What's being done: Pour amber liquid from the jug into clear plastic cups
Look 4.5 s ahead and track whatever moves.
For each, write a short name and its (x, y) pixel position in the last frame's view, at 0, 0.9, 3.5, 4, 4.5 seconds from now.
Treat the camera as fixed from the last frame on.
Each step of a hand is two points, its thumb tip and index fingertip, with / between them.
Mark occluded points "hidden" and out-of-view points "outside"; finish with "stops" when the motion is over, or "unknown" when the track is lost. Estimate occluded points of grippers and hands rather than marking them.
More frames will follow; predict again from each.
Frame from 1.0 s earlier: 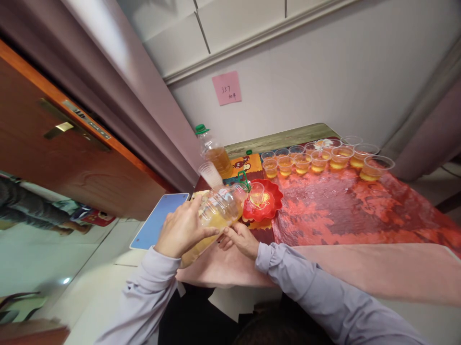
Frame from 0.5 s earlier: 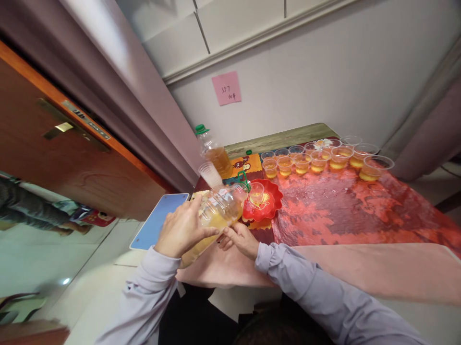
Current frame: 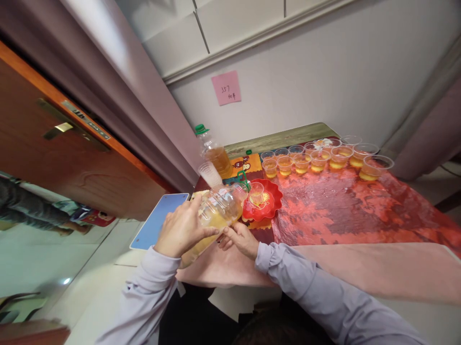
open plastic jug with green handle: (212, 218) (213, 218) hidden hidden (173, 258)
clear plastic cup: (256, 195) (256, 195) (319, 168) (342, 170) (340, 169)
right hand: (222, 228)/(218, 234) (222, 228)/(218, 234) (310, 168)/(324, 161) (333, 165)/(352, 163) (333, 159)/(350, 154)

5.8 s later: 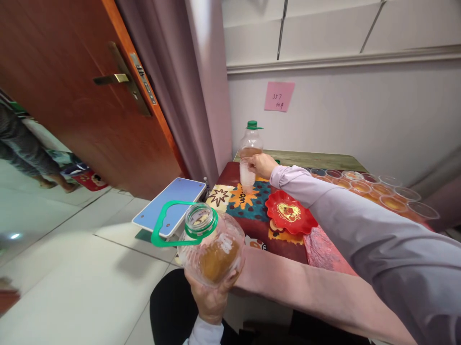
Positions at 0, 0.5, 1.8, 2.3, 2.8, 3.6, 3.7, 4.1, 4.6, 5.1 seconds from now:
open plastic jug with green handle: (212, 247) (210, 248) (226, 225) (248, 218) (249, 218) (253, 214) (253, 213) (253, 213) (255, 212) (257, 211)
clear plastic cup: (247, 166) (255, 151) (293, 201) stops
left hand: (228, 267)/(192, 249) (230, 264)/(196, 249) (236, 244)/(205, 218) (252, 230)/(231, 198) (249, 231)/(238, 194) (257, 224)/(246, 188) (255, 224)/(246, 188) (255, 223)/(246, 188) (258, 222)/(250, 185) (262, 221)/(252, 185)
right hand: (249, 168)/(250, 169) (263, 151)/(262, 151) (245, 247)/(244, 215) (257, 233)/(252, 222) (261, 231)/(247, 238) (267, 227)/(247, 235) (268, 227)/(248, 235) (268, 225)/(249, 235) stops

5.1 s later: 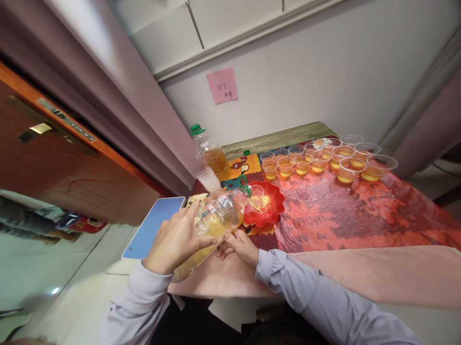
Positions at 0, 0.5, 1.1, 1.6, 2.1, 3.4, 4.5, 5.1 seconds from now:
open plastic jug with green handle: (212, 224) (212, 225) (212, 224) (211, 224) (212, 223) (211, 223) (168, 264) (165, 263)
left hand: (214, 235)/(203, 199) (214, 234)/(204, 198) (214, 236)/(203, 199) (213, 235)/(203, 199) (215, 235)/(203, 198) (214, 236)/(203, 198) (186, 272)/(151, 267) (186, 272)/(150, 266)
right hand: (223, 234)/(214, 245) (223, 233)/(214, 245) (223, 233)/(213, 244) (223, 233)/(215, 246) (223, 233)/(215, 245) (223, 232)/(217, 245) (236, 228)/(237, 223) (246, 201)/(254, 187)

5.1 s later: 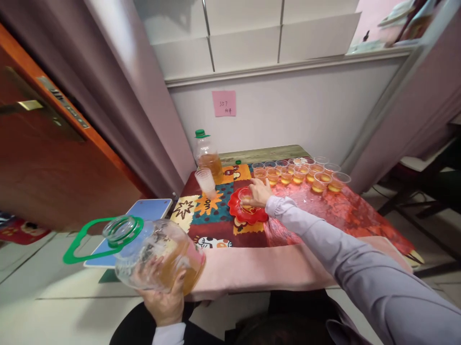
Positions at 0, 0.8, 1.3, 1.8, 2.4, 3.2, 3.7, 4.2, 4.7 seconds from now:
open plastic jug with green handle: (158, 256) (158, 256) (156, 257) (161, 257) (166, 261) (166, 261) (163, 259) (161, 258) (185, 232)
clear plastic cup: (246, 198) (290, 181) (304, 183) stops
clear plastic cup: hidden hidden hidden hidden (204, 179) (206, 175) (245, 191) (249, 200) (250, 200)
left hand: (181, 264)/(141, 259) (182, 264)/(141, 258) (186, 266)/(142, 260) (184, 268)/(141, 263) (184, 271)/(143, 268) (185, 272)/(145, 267) (185, 270)/(142, 266) (184, 269)/(141, 263) (196, 249)/(157, 235)
right hand: (240, 202)/(247, 191) (284, 183)/(293, 177) (299, 182)/(308, 175) (294, 176)/(301, 168) (206, 182)/(203, 178) (203, 176)/(205, 176) (248, 193)/(248, 195) (254, 203)/(250, 195) (206, 252)/(206, 231)

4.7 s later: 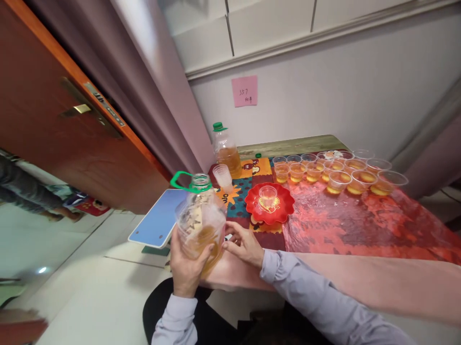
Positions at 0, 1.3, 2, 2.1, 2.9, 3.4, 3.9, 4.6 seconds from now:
open plastic jug with green handle: (201, 225) (225, 219) (224, 219) (223, 219) (226, 215) stops
left hand: (210, 242)/(176, 225) (226, 228)/(217, 198) (226, 227)/(214, 196) (226, 228)/(214, 196) (229, 223)/(219, 192) stops
right hand: (219, 247)/(221, 226) (235, 227)/(225, 241) (236, 227)/(222, 240) (235, 227)/(222, 241) (238, 224)/(224, 237) stops

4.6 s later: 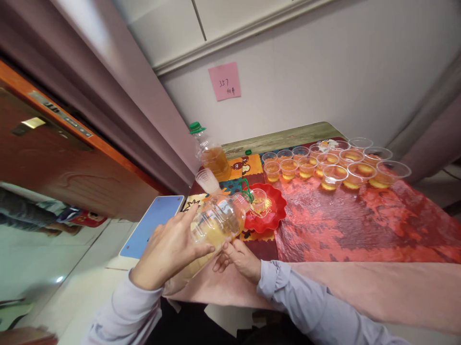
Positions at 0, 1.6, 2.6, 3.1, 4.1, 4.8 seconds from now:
open plastic jug with green handle: (209, 231) (205, 235) (159, 277) (157, 276) (159, 272) (165, 274)
clear plastic cup: (258, 200) (258, 200) (258, 200) (254, 200) (309, 177) (305, 186)
left hand: (211, 242)/(201, 203) (206, 259)/(179, 225) (181, 288)/(142, 280) (182, 285)/(141, 278) (188, 284)/(144, 277) (185, 290)/(150, 282)
right hand: (222, 242)/(210, 258) (212, 258)/(216, 242) (258, 199)/(265, 187) (247, 207)/(254, 191) (301, 175)/(313, 169) (224, 183)/(221, 178)

